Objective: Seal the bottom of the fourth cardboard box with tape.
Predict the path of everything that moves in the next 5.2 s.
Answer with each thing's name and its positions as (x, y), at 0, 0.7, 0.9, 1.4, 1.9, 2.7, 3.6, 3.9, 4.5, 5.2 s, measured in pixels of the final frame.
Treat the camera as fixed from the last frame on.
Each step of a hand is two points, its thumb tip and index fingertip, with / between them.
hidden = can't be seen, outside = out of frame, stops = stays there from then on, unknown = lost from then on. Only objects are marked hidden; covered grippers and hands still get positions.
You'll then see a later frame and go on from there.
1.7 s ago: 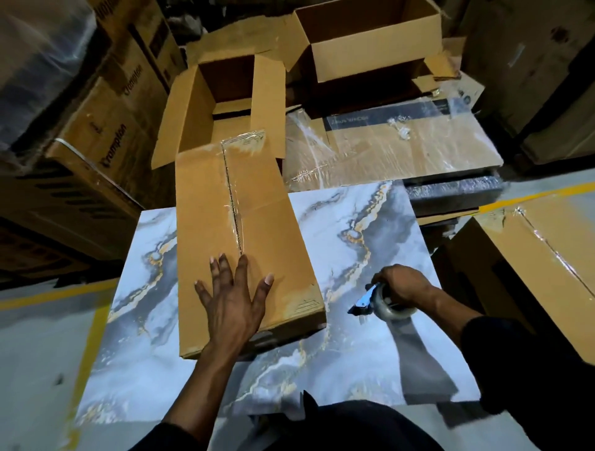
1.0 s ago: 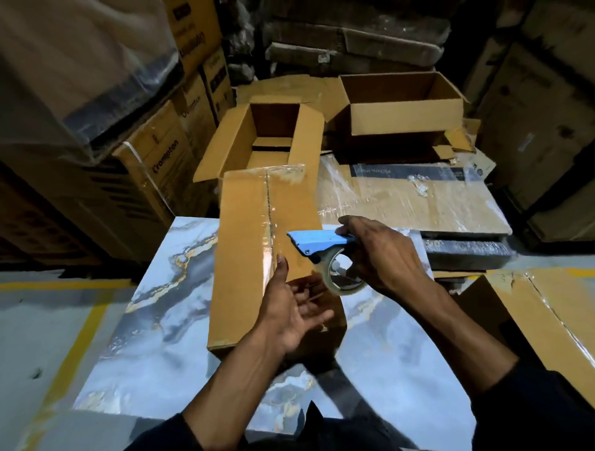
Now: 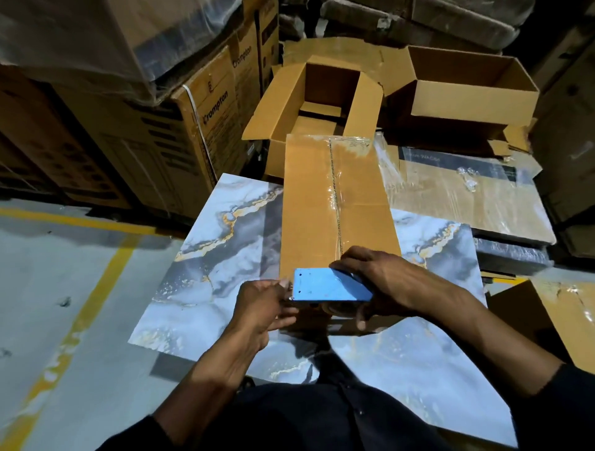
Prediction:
brown cardboard box with taped seam: (337, 228) (337, 228) (337, 228) (337, 228) (337, 225) (336, 229) (343, 230) (348, 232) (330, 222) (326, 219)
blue tape dispenser with clear tape roll: (333, 290) (334, 296) (330, 298) (328, 301) (357, 303) (438, 306) (451, 348) (438, 338) stops
left hand: (285, 280)/(287, 289) (277, 305)/(275, 316) (277, 306)/(277, 316) (254, 297)/(257, 284) (291, 338)/(296, 295) (378, 353)/(377, 293) (435, 340)/(412, 307) (454, 336)/(418, 322) (427, 303)/(427, 289) (419, 325)/(417, 296)
right hand: (351, 322)/(333, 260) (342, 300)/(320, 257) (335, 300)/(314, 261) (337, 325)/(309, 269) (359, 308)/(368, 304) (474, 309)/(445, 294) (464, 344)/(442, 334) (442, 331)/(423, 323) (398, 340)/(425, 300) (390, 352)/(418, 330)

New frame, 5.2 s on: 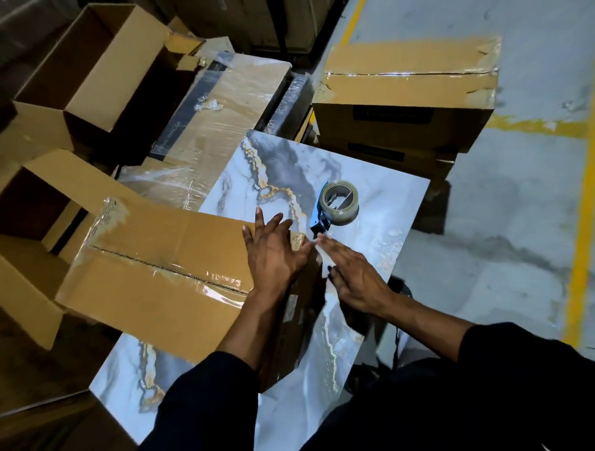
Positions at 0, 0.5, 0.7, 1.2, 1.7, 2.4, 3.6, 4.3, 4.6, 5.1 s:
brown cardboard box with taped seam: (186, 284) (180, 286) (187, 287) (183, 285) (185, 287) (188, 283) (187, 276) (189, 283) (205, 279) (213, 279)
left hand: (314, 239)/(291, 222) (256, 290)/(253, 275) (249, 322)/(251, 306) (251, 379)/(241, 343) (250, 398)/(241, 351) (270, 381)/(245, 336) (267, 385)/(244, 343) (239, 396)/(188, 366) (147, 337)/(132, 341) (135, 299)/(142, 311)
right hand: (335, 269)/(321, 236) (280, 257)/(298, 213) (303, 284)/(315, 240) (276, 330)/(257, 296) (269, 357)/(242, 327) (284, 390)/(243, 323) (274, 385)/(248, 323) (256, 365)/(246, 327) (212, 262)/(207, 240) (179, 232)/(191, 226)

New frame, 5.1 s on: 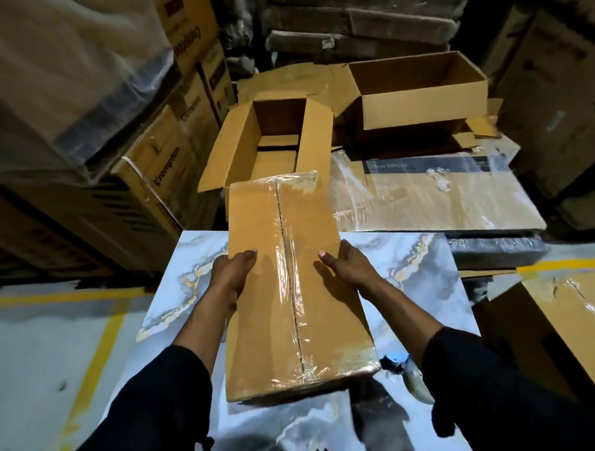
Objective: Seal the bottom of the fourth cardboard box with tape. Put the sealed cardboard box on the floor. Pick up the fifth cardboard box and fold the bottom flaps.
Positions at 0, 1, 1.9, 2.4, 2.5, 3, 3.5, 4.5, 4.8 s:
brown cardboard box with taped seam: (293, 284) outside outside outside outside outside stops
brown cardboard box with torn flap edges: (271, 144) (271, 144) (271, 144) (271, 144) (271, 144) (271, 144) (271, 144) (271, 144) (271, 156)
left hand: (255, 248)/(247, 254) outside outside outside outside outside (399, 371)/(400, 370) (252, 279)/(231, 247) (252, 281)/(235, 247)
right hand: (319, 249)/(328, 251) outside outside outside outside outside (469, 364)/(456, 343) (267, 216)/(271, 203) (268, 196)/(270, 186)

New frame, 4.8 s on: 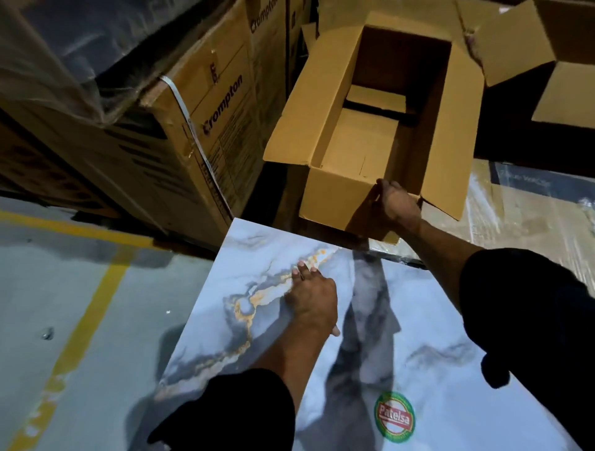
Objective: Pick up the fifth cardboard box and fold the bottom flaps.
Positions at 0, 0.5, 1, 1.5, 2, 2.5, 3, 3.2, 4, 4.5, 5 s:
brown cardboard box with torn flap edges: (377, 126) (379, 136) (421, 270) (438, 409) outside (402, 446) (403, 422) (383, 431) outside outside (343, 446)
left hand: (335, 332)/(312, 265) (345, 325)/(308, 268) (388, 399)/(365, 382) outside outside/(165, 449) outside outside outside outside outside outside
right hand: (379, 199)/(382, 182) (441, 152)/(438, 161) (523, 372)/(516, 353) outside outside outside outside outside outside outside outside

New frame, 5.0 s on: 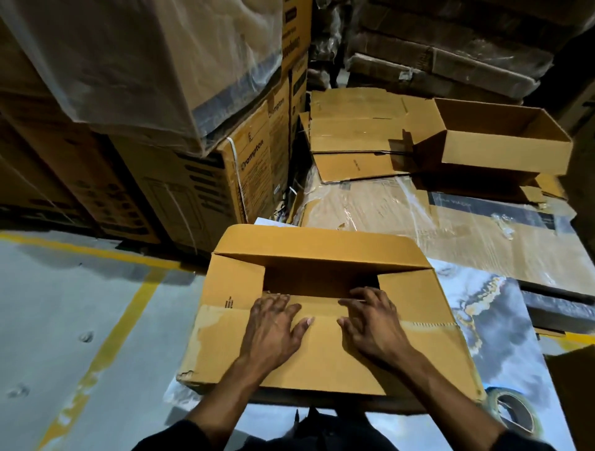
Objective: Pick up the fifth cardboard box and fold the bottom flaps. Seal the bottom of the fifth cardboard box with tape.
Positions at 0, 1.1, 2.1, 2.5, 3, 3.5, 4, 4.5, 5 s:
blue tape dispenser with clear tape roll: (509, 412) (509, 412) (509, 412) (509, 412) (506, 411) (544, 391) (439, 300) (270, 280) (253, 291)
brown cardboard box with torn flap edges: (324, 316) (322, 318) (306, 338) (311, 338) (315, 335) (328, 343) stops
left hand: (309, 316)/(298, 304) (305, 319)/(302, 303) (407, 392)/(383, 327) (504, 400)/(451, 331) (483, 365)/(450, 329) (497, 350)/(464, 314) (365, 265)/(395, 290) (248, 278)/(259, 276) (177, 285)/(182, 296)
right hand: (342, 319)/(340, 301) (332, 257)/(337, 233) (439, 357)/(423, 322) (523, 405)/(514, 372) (506, 407)/(503, 388) (541, 381)/(552, 373) (447, 291)/(455, 274) (282, 307)/(284, 251) (270, 317)/(270, 266)

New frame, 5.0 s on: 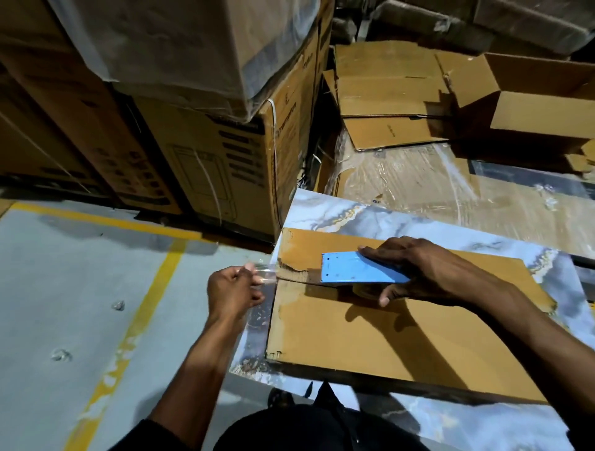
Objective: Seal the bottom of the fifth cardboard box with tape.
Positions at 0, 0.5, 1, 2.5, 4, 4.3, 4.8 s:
blue tape dispenser with clear tape roll: (364, 273) (353, 280) (348, 281) (415, 299) (426, 301) (499, 310) (542, 314)
left hand: (251, 263)/(258, 274) (265, 273)/(261, 284) (278, 280)/(271, 295) (398, 341)/(365, 276) (423, 339)/(381, 282) (419, 338)/(378, 282) (519, 376)/(469, 305)
right hand: (376, 300)/(360, 245) (361, 302)/(347, 251) (356, 302)/(345, 254) (420, 312)/(398, 280) (432, 310)/(429, 303) (510, 319)/(498, 308) (540, 334)/(506, 292)

